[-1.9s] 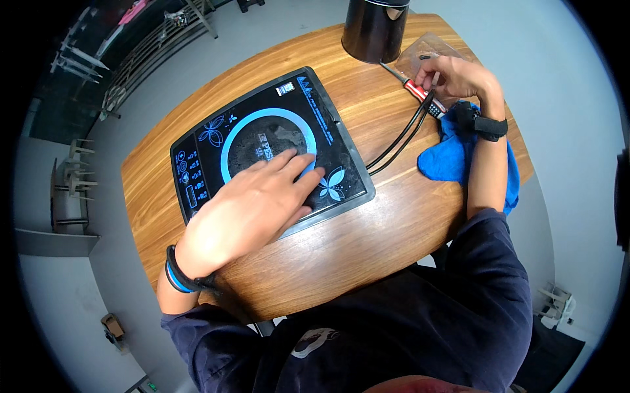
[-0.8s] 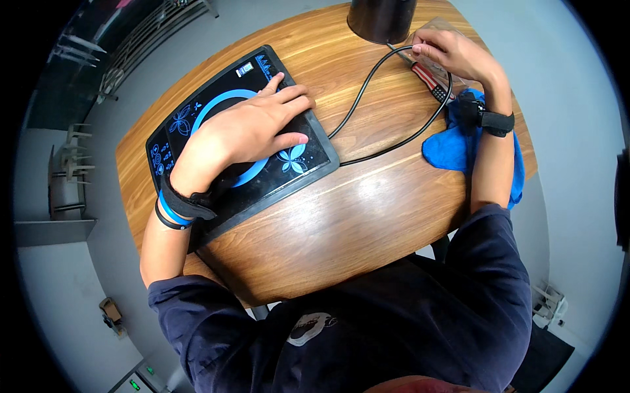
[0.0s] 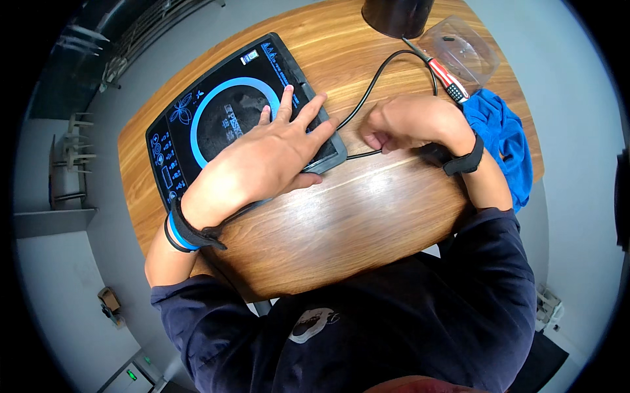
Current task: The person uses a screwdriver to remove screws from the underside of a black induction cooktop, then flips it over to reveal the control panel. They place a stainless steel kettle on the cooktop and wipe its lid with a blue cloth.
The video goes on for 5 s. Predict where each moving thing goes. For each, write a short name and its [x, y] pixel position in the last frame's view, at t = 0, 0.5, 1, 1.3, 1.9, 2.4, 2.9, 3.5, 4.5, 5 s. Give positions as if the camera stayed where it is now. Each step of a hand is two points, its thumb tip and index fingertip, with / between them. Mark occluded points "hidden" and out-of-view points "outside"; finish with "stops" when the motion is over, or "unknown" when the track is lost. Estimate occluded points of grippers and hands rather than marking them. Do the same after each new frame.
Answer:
black induction cooktop: [238, 126] [235, 126] [230, 124] [228, 125] [229, 127] [220, 128] stops
black power cord: [402, 51] [401, 52] [393, 47] [391, 43] [362, 45] [375, 40] [381, 47] [381, 44] [392, 46] [387, 38]
clear plastic container: [461, 53] [461, 53] [461, 53] [461, 53] [461, 53] [461, 53] [461, 53] [461, 53] [467, 54] [483, 58]
left hand: [316, 179]/[333, 117] [308, 182]/[329, 118] [289, 177]/[317, 120] [286, 176]/[316, 120] [284, 177]/[314, 124] [271, 181]/[296, 135] [264, 171]/[284, 126] [307, 157]/[323, 116] [338, 139]/[337, 111] [345, 121]/[330, 107]
right hand: [390, 150]/[383, 141] [372, 159]/[367, 145] [398, 147]/[392, 137] [382, 145]/[376, 132] [391, 143]/[382, 140] [403, 124]/[386, 109] [414, 120]/[409, 106] [407, 114]/[402, 106] [467, 77]/[469, 67] [484, 81]/[484, 71]

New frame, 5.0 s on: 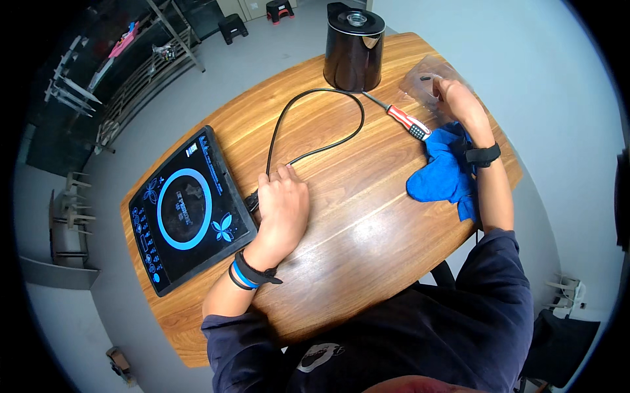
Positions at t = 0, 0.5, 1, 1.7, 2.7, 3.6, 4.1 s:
black power cord: [330, 89] [315, 84] [289, 75] [256, 82] [229, 85] stops
dark steel kettle with black lid: [353, 51] [353, 51] [351, 54] [325, 79] [309, 112] [297, 118] [297, 117]
blue cloth: [444, 173] [444, 173] [444, 173] [444, 173] [445, 161] [340, 136] [311, 87]
left hand: [300, 186]/[284, 175] [282, 177]/[276, 170] [283, 169]/[273, 170] [292, 183]/[281, 165] [282, 128]/[297, 92] [255, 143]/[259, 101] [243, 140]/[244, 98]
right hand: [440, 104]/[438, 93] [370, 59]/[371, 20] [340, 43]/[343, 16] [336, 76]/[317, 50] [443, 183]/[444, 155] [347, 106]/[340, 85] [364, 75]/[339, 60]

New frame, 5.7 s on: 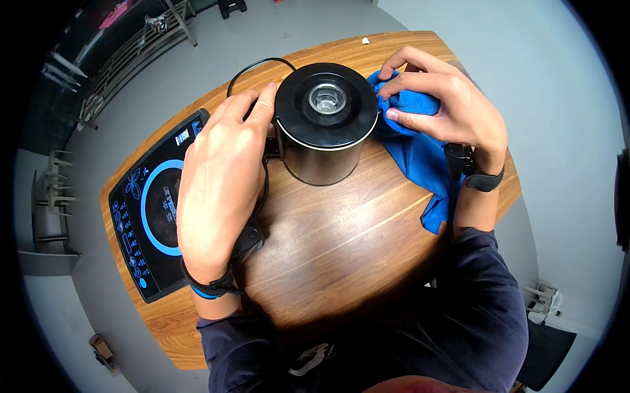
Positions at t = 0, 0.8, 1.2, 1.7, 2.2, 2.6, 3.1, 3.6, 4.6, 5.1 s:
dark steel kettle with black lid: [324, 124] [327, 126] [328, 117] [319, 115] [315, 115] [316, 115] [315, 119] [311, 119] [317, 124] [317, 127]
blue cloth: [415, 133] [416, 136] [405, 124] [389, 145] [389, 147] [385, 148] [392, 145] [393, 143] [392, 154] [398, 159]
left hand: [246, 137]/[266, 87] [248, 138]/[274, 89] [269, 127]/[272, 91] [269, 130]/[262, 95] [266, 132]/[258, 97] [267, 130]/[261, 92] [286, 151]/[272, 120] [238, 164]/[260, 130] [302, 156]/[302, 115] [294, 152]/[297, 115]
right hand: [395, 120]/[391, 95] [414, 105]/[395, 100] [420, 64]/[401, 44] [379, 137]/[357, 105] [369, 130]/[353, 100] [362, 129]/[351, 108] [369, 118]/[355, 88] [360, 125]/[352, 79] [358, 140]/[350, 88] [355, 143]/[354, 104]

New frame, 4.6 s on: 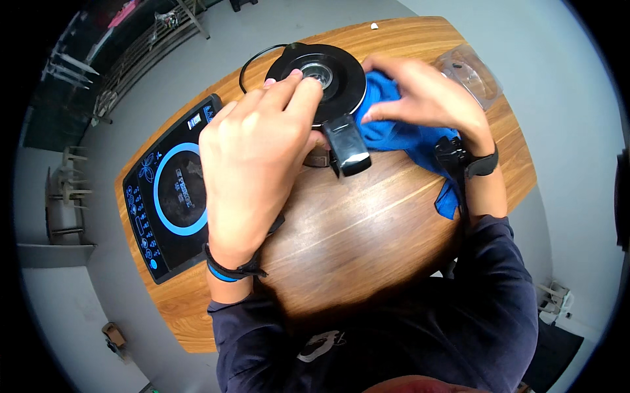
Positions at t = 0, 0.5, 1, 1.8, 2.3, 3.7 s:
blue cloth: [399, 130] [406, 137] [408, 143] [413, 137] [414, 132] [410, 137]
left hand: [309, 133]/[307, 91] [302, 130]/[303, 92] [314, 127]/[298, 93] [321, 121]/[305, 102] [302, 122]/[306, 88] [291, 124]/[300, 91]
right hand: [368, 120]/[358, 69] [365, 125]/[363, 86] [364, 125]/[364, 85] [375, 116]/[373, 97] [369, 98]/[351, 63] [362, 102]/[344, 84]

